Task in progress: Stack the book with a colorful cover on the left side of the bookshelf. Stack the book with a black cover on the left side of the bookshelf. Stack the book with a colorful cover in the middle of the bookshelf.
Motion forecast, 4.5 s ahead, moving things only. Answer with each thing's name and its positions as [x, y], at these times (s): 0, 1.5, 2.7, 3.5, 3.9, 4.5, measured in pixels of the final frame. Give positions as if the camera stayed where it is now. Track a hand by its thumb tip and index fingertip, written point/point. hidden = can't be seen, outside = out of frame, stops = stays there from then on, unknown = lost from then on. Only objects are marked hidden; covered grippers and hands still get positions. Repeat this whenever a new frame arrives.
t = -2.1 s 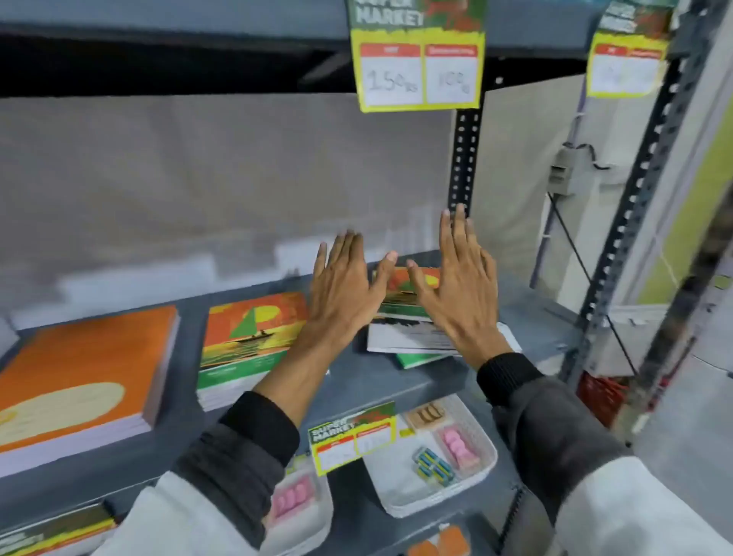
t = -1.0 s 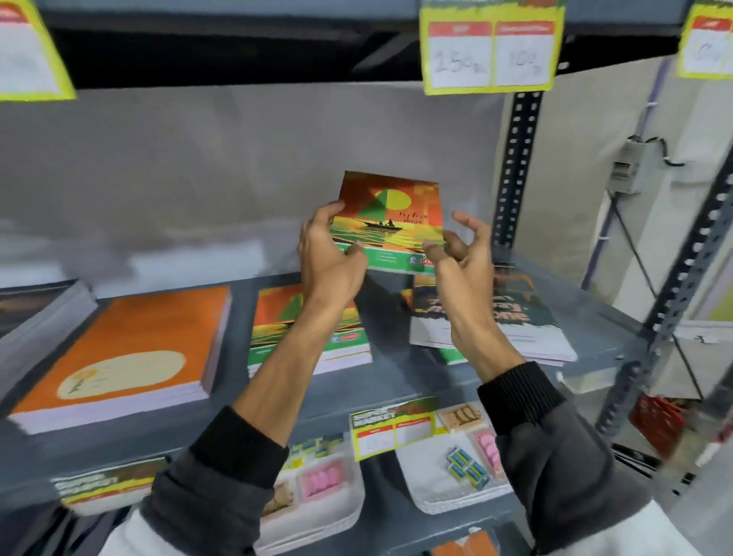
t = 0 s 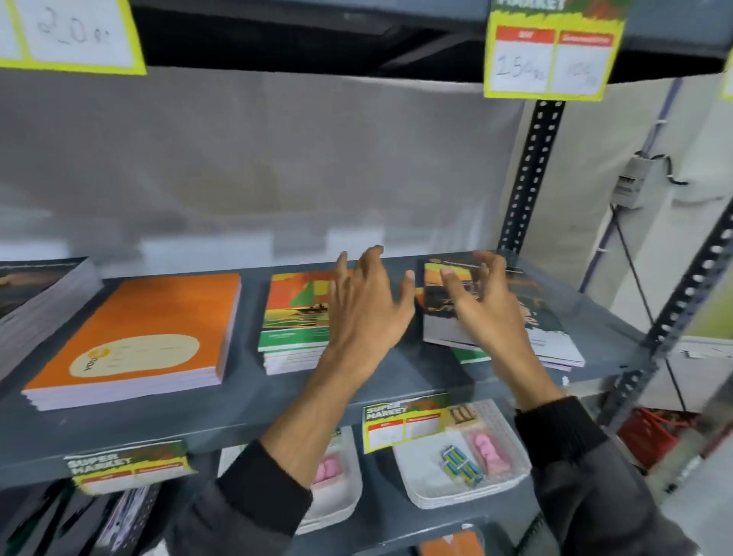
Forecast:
black notebook with slogan cover: [504, 310] [339, 234] outside hidden hidden hidden
colorful sailboat notebook: [470, 354] [470, 354] [470, 354] [470, 354] [473, 318] [437, 263]
left hand: [408, 272]/[377, 248] [265, 266]/[249, 219] outside [418, 241]/[389, 192] [483, 316]/[425, 292] [419, 263]/[410, 203]
right hand: [443, 265]/[468, 252] [392, 256]/[416, 216] outside [438, 250]/[491, 198] [500, 313]/[544, 284] [463, 285]/[491, 255]

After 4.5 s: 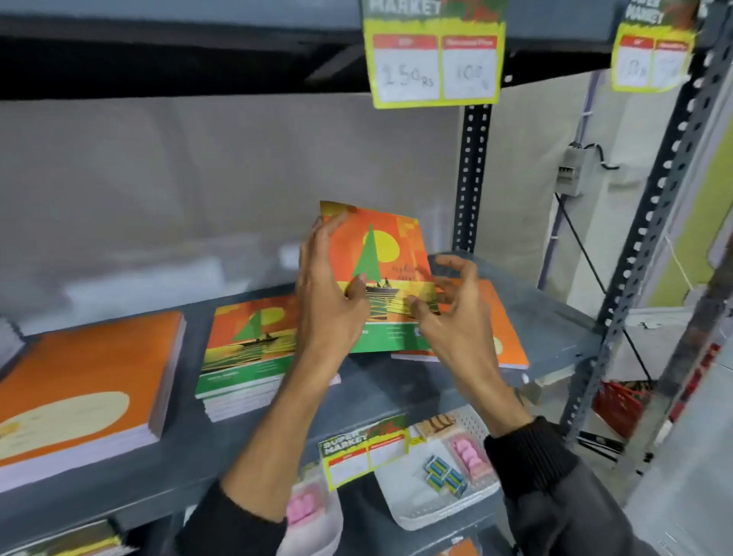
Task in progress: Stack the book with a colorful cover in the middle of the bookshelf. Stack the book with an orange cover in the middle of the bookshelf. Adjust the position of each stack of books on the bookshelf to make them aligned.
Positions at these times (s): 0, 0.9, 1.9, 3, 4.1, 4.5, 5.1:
colorful sailboat notebook: [376, 280] [259, 341] [259, 341] [259, 341] [255, 335] [260, 332] [265, 334]
orange notebook: [490, 323] [490, 323] [281, 212] [43, 398] stops
left hand: [363, 280]/[344, 219] [388, 265]/[346, 243] [241, 274]/[202, 214] outside [225, 381]/[211, 362] [198, 389]/[200, 365] [213, 396]/[203, 375]
right hand: [411, 296]/[435, 262] [395, 291]/[432, 255] [350, 282]/[384, 242] [85, 352]/[111, 291] [307, 364]/[301, 345] [309, 372]/[311, 349] [315, 363]/[314, 346]

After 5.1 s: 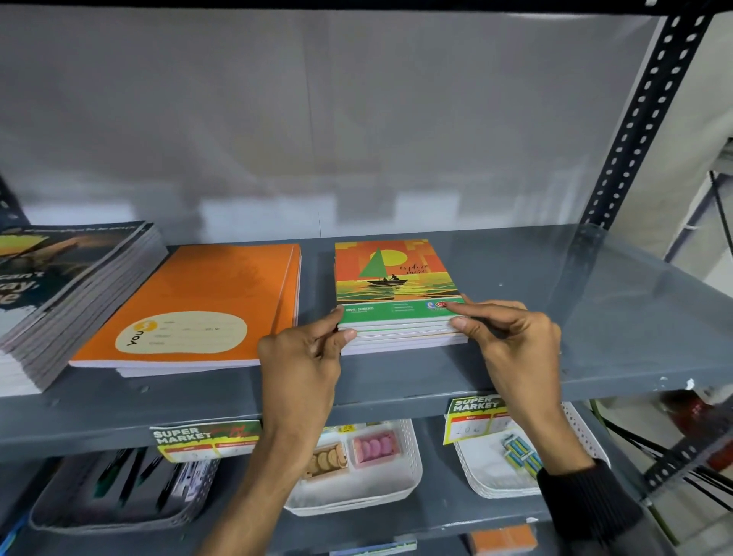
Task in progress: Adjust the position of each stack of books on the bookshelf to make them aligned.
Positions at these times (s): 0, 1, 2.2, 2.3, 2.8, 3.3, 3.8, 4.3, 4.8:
colorful sailboat notebook: [395, 280] [413, 269] stops
orange notebook: [203, 303] [203, 303] [211, 292] [215, 293] [224, 290] [228, 291] [245, 290] stops
left hand: [351, 331]/[341, 308] [340, 315]/[314, 279] [124, 345]/[121, 315] [128, 352]/[123, 317] [132, 352]/[129, 327] [133, 354]/[130, 320] outside outside outside
right hand: [452, 319]/[455, 301] [402, 307]/[425, 251] [241, 341]/[247, 316] [246, 345]/[249, 318] [257, 350]/[255, 322] [251, 351]/[254, 327] [44, 307]/[110, 242] outside outside

